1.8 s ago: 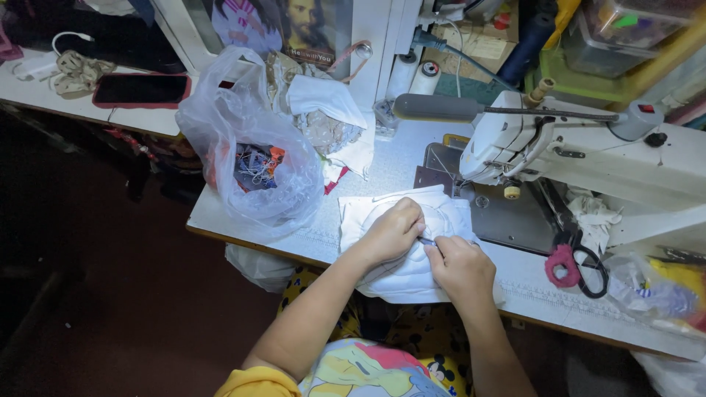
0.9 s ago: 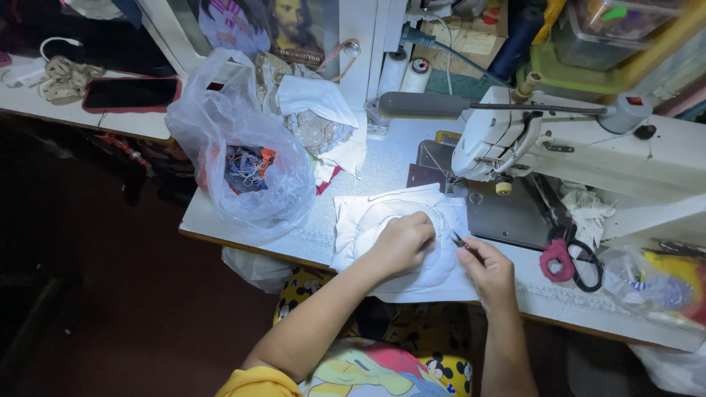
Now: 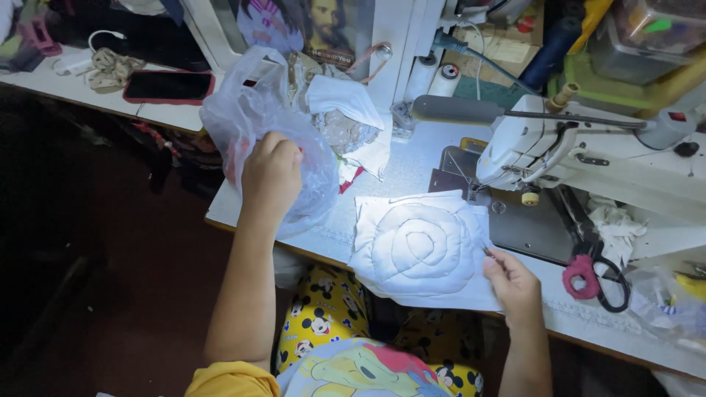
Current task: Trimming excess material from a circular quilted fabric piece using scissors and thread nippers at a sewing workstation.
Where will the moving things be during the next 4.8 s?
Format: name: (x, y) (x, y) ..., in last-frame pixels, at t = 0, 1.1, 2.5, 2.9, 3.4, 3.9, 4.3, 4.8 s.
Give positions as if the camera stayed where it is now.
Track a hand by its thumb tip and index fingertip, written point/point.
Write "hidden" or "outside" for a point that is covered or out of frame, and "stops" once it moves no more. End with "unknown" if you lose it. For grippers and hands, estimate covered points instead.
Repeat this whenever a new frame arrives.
white spiral-quilted fabric piece: (420, 247) (423, 244) (409, 246) (431, 266) (410, 268) (406, 268) (419, 267) (392, 211)
small red thread nippers: (493, 257) (539, 228) stops
left hand: (286, 159)/(290, 167) (448, 256)/(447, 218) (420, 304)/(455, 270) (434, 247)/(455, 250) (392, 206)/(420, 230) (403, 231)/(420, 224) (402, 227)/(419, 229) (446, 234)/(457, 213)
right hand: (487, 262)/(490, 248) (498, 262)/(516, 242) (511, 291)/(511, 264) (529, 289)/(515, 256) (458, 282)/(448, 267) (433, 263)/(435, 240) (499, 222)/(493, 225) (497, 240)/(487, 232)

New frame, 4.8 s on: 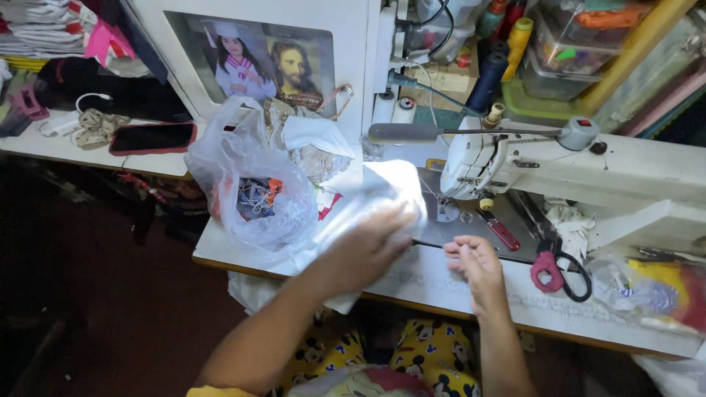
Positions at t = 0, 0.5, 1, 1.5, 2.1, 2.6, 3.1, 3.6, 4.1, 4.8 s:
white spiral-quilted fabric piece: (362, 226) (380, 264) (382, 268) (384, 270) (381, 269) (380, 259) stops
large scissors with pink and black handles: (548, 244) (548, 244) (548, 244) (550, 245) (557, 247) (538, 325) (559, 268) (584, 272) (589, 273) (576, 345)
bunch of white fabric scraps: (570, 226) (570, 226) (570, 226) (570, 226) (570, 226) (560, 237) (550, 247) (557, 245) (568, 240) (562, 230)
left hand: (410, 239)/(420, 221) (415, 282)/(419, 254) (425, 266)/(427, 246) (428, 268)/(434, 230) (419, 268)/(415, 237) (421, 320)/(431, 266) (424, 316)/(430, 268) (433, 319)/(430, 269) (568, 302)/(572, 260) (533, 270)/(526, 236)
right hand: (465, 246)/(457, 241) (453, 239)/(447, 220) (508, 258)/(515, 245) (548, 277)/(562, 264) (548, 276)/(570, 273) (531, 366)/(543, 358) (543, 287)/(553, 292) (588, 286)/(582, 298) (603, 292)/(581, 299) (584, 393)/(571, 381)

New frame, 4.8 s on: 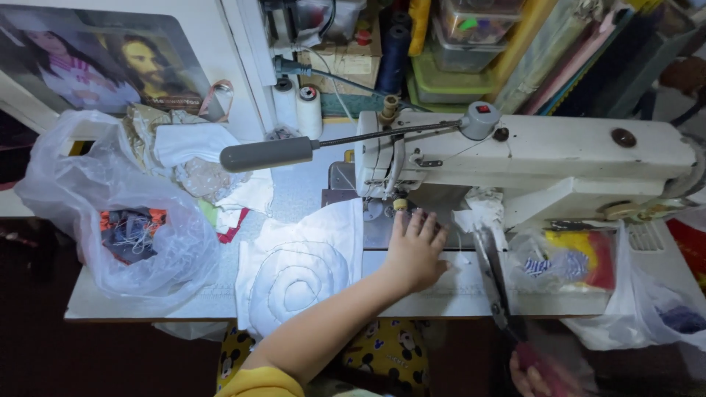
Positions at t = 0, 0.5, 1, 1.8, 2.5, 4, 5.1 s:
white spiral-quilted fabric piece: (298, 277) (298, 277) (292, 286) (293, 285) (293, 285) (290, 289) (290, 296)
large scissors with pink and black handles: (506, 320) (461, 345) (426, 345) (396, 328) (394, 327) (389, 324) (388, 314)
left hand: (457, 262)/(449, 225) (385, 296)/(377, 251) (334, 298)/(334, 303) (330, 307)/(336, 310) (331, 307)/(335, 309) (327, 325)/(327, 328) (331, 328)/(323, 284)
right hand: (516, 364)/(505, 352) (457, 391)/(462, 376) outside/(463, 374) (414, 381)/(422, 385) (406, 380)/(424, 386) (397, 372)/(407, 380) (409, 359)/(428, 368)

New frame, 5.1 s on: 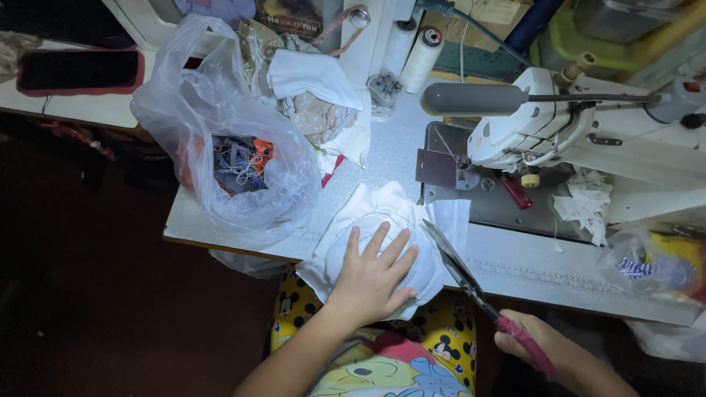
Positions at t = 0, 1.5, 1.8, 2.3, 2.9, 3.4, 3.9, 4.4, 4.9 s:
large scissors with pink and black handles: (472, 288) (467, 279) (470, 283) (481, 304) (471, 299) (471, 300) (482, 310) (479, 298) (486, 300)
left hand: (417, 292)/(415, 248) (396, 294)/(405, 263) (394, 294)/(404, 265) (427, 299)/(426, 252) (412, 301)/(429, 261) (412, 299)/(427, 262) (412, 304)/(426, 278) (409, 308)/(428, 287) (408, 302)/(421, 289)
right hand: (490, 335)/(503, 345) (479, 321)/(492, 327) (474, 326)/(497, 333) (485, 356)/(504, 362) (474, 350)/(487, 355) (468, 349)/(491, 358) (493, 361)/(512, 372) (487, 344)/(504, 350) (493, 352)/(520, 356)

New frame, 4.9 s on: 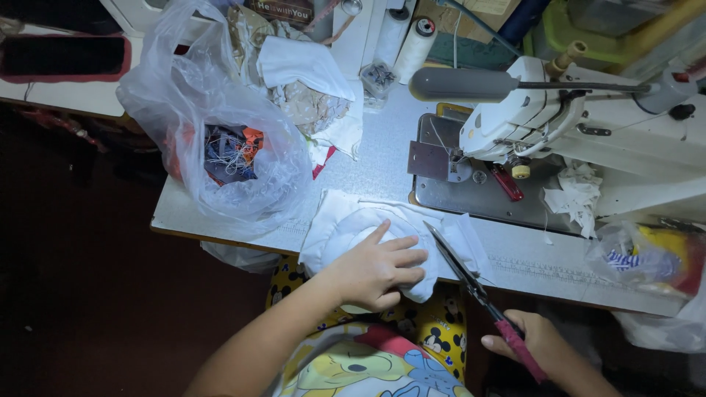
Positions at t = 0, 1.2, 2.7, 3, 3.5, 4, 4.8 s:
large scissors with pink and black handles: (477, 290) (473, 281) (472, 273) (470, 273) (474, 275) (476, 261) (471, 254)
left hand: (399, 291)/(412, 278) (406, 270)/(410, 196) (426, 211)/(423, 212) (426, 207)/(422, 209) (426, 191)/(431, 201) (390, 185)/(412, 188) (394, 183)/(412, 185)
right hand: (482, 341)/(508, 344) (483, 326)/(498, 330) (483, 317)/(476, 304) (476, 318)/(481, 319) (482, 315)/(479, 315) (489, 297)/(504, 301) (482, 289)/(511, 285)

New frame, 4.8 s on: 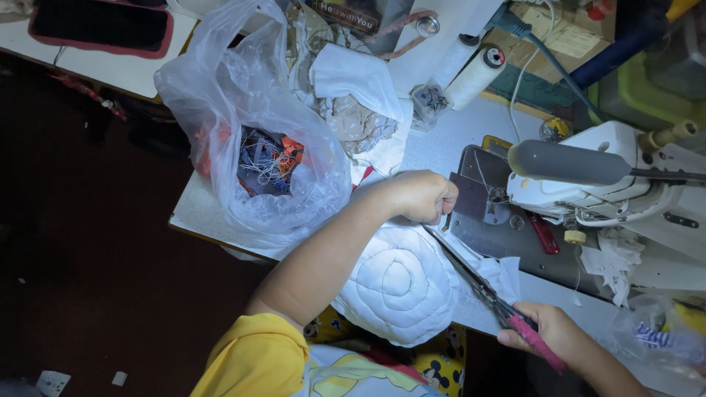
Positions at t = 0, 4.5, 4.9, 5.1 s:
white spiral-quilted fabric piece: (395, 276) (410, 273) stops
large scissors with pink and black handles: (489, 294) (495, 384) (488, 365) (485, 355)
left hand: (426, 213)/(445, 219) (470, 276)/(471, 261) (464, 265)/(482, 264) (466, 254)/(486, 264)
right hand: (495, 335)/(526, 335) outside unknown

